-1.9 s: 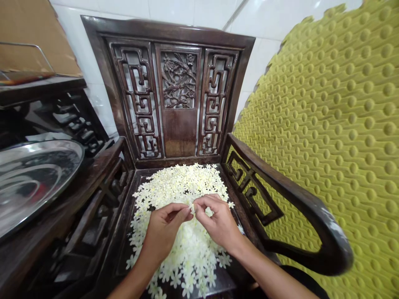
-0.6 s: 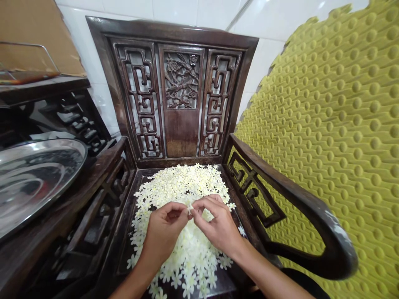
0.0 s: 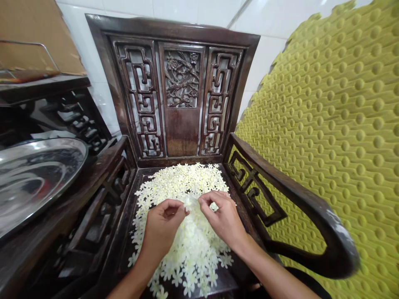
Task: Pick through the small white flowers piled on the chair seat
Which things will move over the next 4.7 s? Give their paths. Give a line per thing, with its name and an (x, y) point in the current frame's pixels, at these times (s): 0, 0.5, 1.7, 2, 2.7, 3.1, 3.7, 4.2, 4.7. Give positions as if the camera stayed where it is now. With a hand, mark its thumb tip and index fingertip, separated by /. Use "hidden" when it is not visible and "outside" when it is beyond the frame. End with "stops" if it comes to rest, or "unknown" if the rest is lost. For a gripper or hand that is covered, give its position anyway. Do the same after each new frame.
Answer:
left hand: (186, 207)/(185, 209) (190, 208)/(189, 212) (194, 212)/(191, 210) (193, 213)/(190, 210) (186, 206)/(183, 208) (191, 210)/(189, 211) (192, 209)/(191, 210) (191, 208)/(192, 210) (183, 202)/(181, 207)
right hand: (203, 200)/(201, 206) (196, 207)/(194, 213) (198, 208)/(195, 214) (198, 208)/(195, 213) (201, 202)/(200, 208) (194, 208)/(192, 213) (199, 207)/(196, 213) (199, 207)/(196, 213) (205, 200)/(203, 207)

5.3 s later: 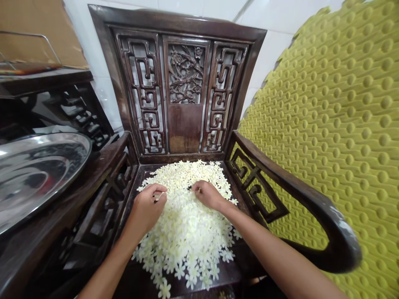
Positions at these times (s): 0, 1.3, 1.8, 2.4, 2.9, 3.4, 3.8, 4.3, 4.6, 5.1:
small white flower cluster: hidden hidden (190, 187) (188, 201) (188, 200) (192, 200) (191, 200) (193, 200) (192, 201) (191, 197)
left hand: (165, 195)/(167, 193) (166, 199)/(168, 201) (181, 196)/(181, 193) (191, 200)/(190, 204) (191, 204)/(196, 209) (191, 201)/(186, 212) (189, 204)/(192, 200) (184, 207)/(194, 203) (190, 205)/(194, 206) (185, 200)/(188, 200)

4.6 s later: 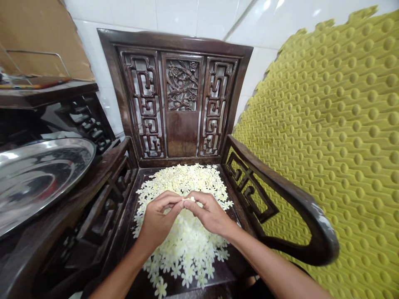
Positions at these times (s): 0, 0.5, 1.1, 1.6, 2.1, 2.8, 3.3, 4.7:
right hand: (184, 202)/(186, 211) (192, 190)/(186, 197) (184, 199)/(185, 202) (191, 193)/(195, 207) (187, 195)/(185, 198) (188, 195)/(188, 204) (186, 199)/(186, 199) (187, 199)/(190, 210)

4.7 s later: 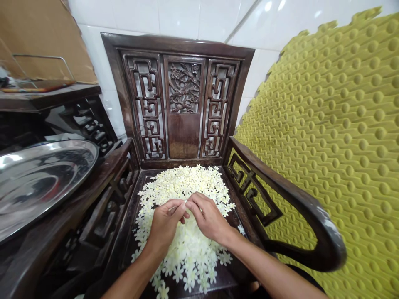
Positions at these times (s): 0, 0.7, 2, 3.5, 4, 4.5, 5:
left hand: (188, 203)/(189, 208) (188, 203)/(184, 203) (189, 204)/(186, 202) (187, 202)/(182, 200) (189, 205)/(185, 204) (184, 205)/(187, 203) (190, 207)/(191, 207)
right hand: (189, 202)/(192, 213) (190, 194)/(190, 205) (189, 200)/(187, 204) (187, 198)/(186, 206) (189, 201)/(187, 202) (187, 201)/(186, 201) (185, 209)/(194, 211)

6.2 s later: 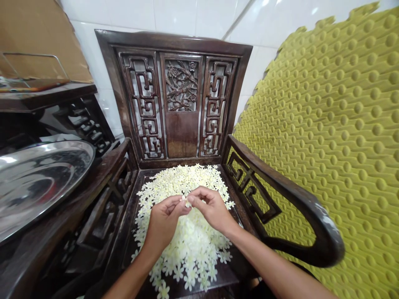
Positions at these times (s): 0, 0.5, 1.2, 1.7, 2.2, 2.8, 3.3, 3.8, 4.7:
left hand: (187, 201)/(187, 200) (186, 204)/(187, 203) (186, 202)/(183, 202) (185, 203)/(183, 200) (191, 205)/(187, 203) (184, 201)/(183, 203) (182, 200)/(180, 205) (183, 200)/(181, 205) (188, 203)/(186, 202)
right hand: (189, 196)/(188, 202) (184, 203)/(184, 206) (194, 189)/(189, 202) (185, 204)/(186, 206) (191, 197)/(191, 204) (190, 195)/(191, 197) (190, 195)/(188, 196) (187, 198)/(188, 203) (189, 201)/(186, 204)

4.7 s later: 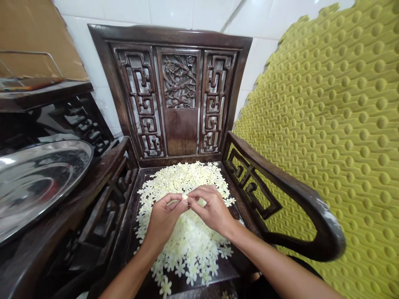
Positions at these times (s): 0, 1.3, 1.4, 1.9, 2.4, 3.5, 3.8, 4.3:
left hand: (188, 201)/(186, 200) (189, 202)/(189, 200) (188, 201)/(188, 200) (184, 198)/(186, 197) (179, 194)/(179, 195) (187, 202)/(184, 203) (189, 202)/(186, 200) (185, 198)/(187, 200)
right hand: (189, 199)/(186, 201) (194, 198)/(192, 201) (194, 198)/(192, 201) (189, 198)/(188, 201) (193, 192)/(193, 196) (189, 199)/(187, 204) stops

